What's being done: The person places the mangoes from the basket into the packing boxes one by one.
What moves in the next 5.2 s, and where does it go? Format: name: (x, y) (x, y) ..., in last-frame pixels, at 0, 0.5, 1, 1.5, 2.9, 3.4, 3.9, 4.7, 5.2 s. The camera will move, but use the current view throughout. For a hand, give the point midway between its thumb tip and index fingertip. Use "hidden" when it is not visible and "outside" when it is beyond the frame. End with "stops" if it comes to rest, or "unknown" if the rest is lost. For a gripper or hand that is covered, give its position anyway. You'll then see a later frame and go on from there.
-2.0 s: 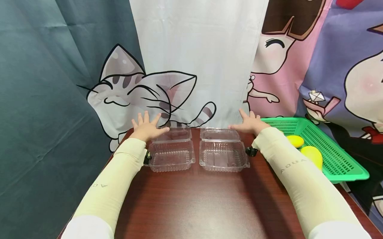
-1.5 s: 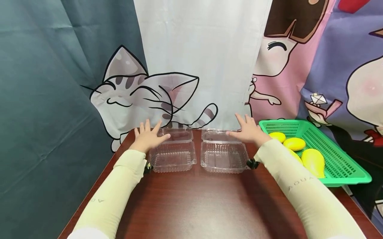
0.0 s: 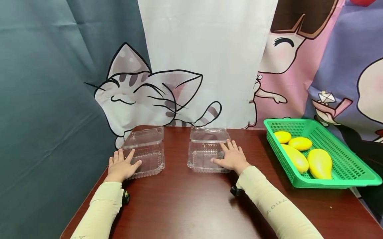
large yellow mango: (296, 158) (296, 158) (296, 158) (296, 158) hidden hidden (284, 134) (225, 140) (206, 152)
left hand: (136, 156) (146, 141) (186, 148) (187, 154) stops
right hand: (216, 150) (235, 137) (238, 149) (233, 149) unknown

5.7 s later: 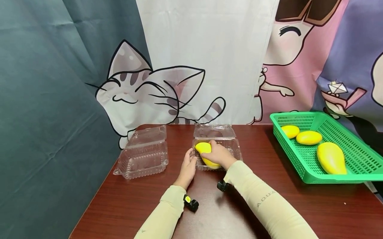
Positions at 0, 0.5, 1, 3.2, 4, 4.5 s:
small yellow mango: (309, 137) (309, 137) (309, 137) hidden (268, 119) (239, 140)
right hand: (205, 149) (210, 143) (238, 133) unknown

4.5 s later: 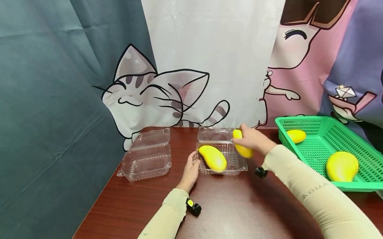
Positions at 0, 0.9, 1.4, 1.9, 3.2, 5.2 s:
large yellow mango: (213, 159) (213, 159) (213, 159) (215, 166) (216, 167) (210, 148)
small yellow mango: (242, 143) (232, 158) (233, 159) (235, 164) (236, 167) (228, 146)
left hand: (197, 156) (196, 156) (195, 147) (197, 149) (196, 140) unknown
right hand: (236, 137) (226, 146) (242, 142) (242, 147) (247, 134) (240, 149)

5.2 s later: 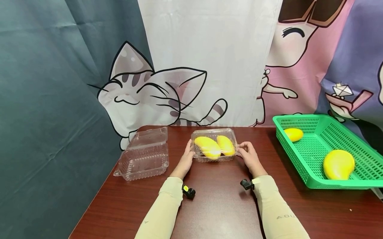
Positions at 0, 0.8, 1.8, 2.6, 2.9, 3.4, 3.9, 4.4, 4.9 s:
clear plastic clamshell box: (144, 154) (144, 154) (144, 154) (144, 154) (144, 154) (144, 154) (148, 152) (172, 150) (188, 150)
clear plastic clamshell box: (214, 145) (212, 144) (212, 142) (250, 138) (254, 138) stops
large yellow mango: (208, 147) (205, 146) (203, 143) (241, 138) (244, 139) stops
small yellow mango: (226, 145) (223, 144) (223, 142) (260, 138) (264, 138) stops
right hand: (238, 148) (237, 154) (202, 150) (241, 143) (246, 142) (250, 145) (251, 145) (248, 146) (222, 150)

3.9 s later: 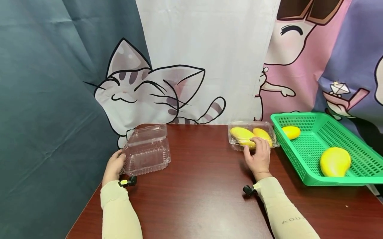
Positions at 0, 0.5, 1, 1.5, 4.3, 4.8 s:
clear plastic clamshell box: (146, 151) (170, 148) (187, 148) (197, 152) stops
left hand: (122, 153) (147, 149) (165, 150) (175, 153) stops
right hand: (249, 143) (246, 144) (220, 149) (218, 152) unknown

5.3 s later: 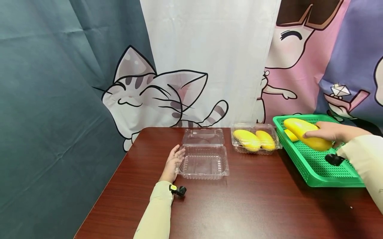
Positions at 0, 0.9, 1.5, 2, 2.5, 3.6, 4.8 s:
large yellow mango: (309, 134) (226, 137) (206, 158) (199, 162) stops
right hand: (312, 134) (227, 138) (208, 159) (199, 158) (200, 155) (273, 126) (293, 138)

